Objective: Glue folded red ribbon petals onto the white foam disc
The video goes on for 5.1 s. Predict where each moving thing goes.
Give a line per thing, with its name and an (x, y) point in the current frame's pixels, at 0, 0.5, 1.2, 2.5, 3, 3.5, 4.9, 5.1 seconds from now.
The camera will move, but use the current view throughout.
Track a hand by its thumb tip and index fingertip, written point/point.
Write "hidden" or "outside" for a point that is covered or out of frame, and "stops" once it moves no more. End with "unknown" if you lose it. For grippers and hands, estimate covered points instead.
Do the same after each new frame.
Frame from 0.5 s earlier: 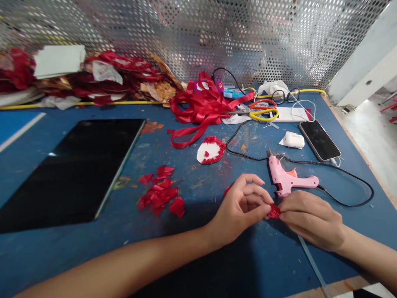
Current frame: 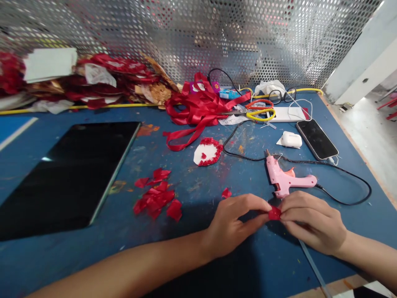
right hand: (286, 219)/(279, 222) (284, 219)/(278, 223) (284, 218)/(294, 228) (279, 223)/(284, 228) (280, 223)/(283, 226) (280, 226)/(279, 228) (280, 222)/(276, 228) (281, 220)/(276, 227)

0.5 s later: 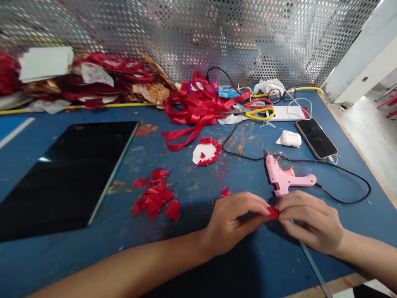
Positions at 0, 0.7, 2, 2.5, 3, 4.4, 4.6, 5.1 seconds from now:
left hand: (269, 215)/(272, 218) (268, 215)/(271, 217) (266, 215)/(268, 215) (265, 214)/(268, 216) (266, 215)/(270, 216) (267, 214)/(274, 214) (268, 214)/(274, 212) (269, 214)/(285, 202)
right hand: (284, 218)/(278, 222) (283, 217)/(293, 227) (279, 223)/(283, 227) (279, 222)/(283, 225) (279, 225)/(278, 228) (280, 222)/(275, 227) (281, 220)/(275, 226) (282, 219)/(277, 228)

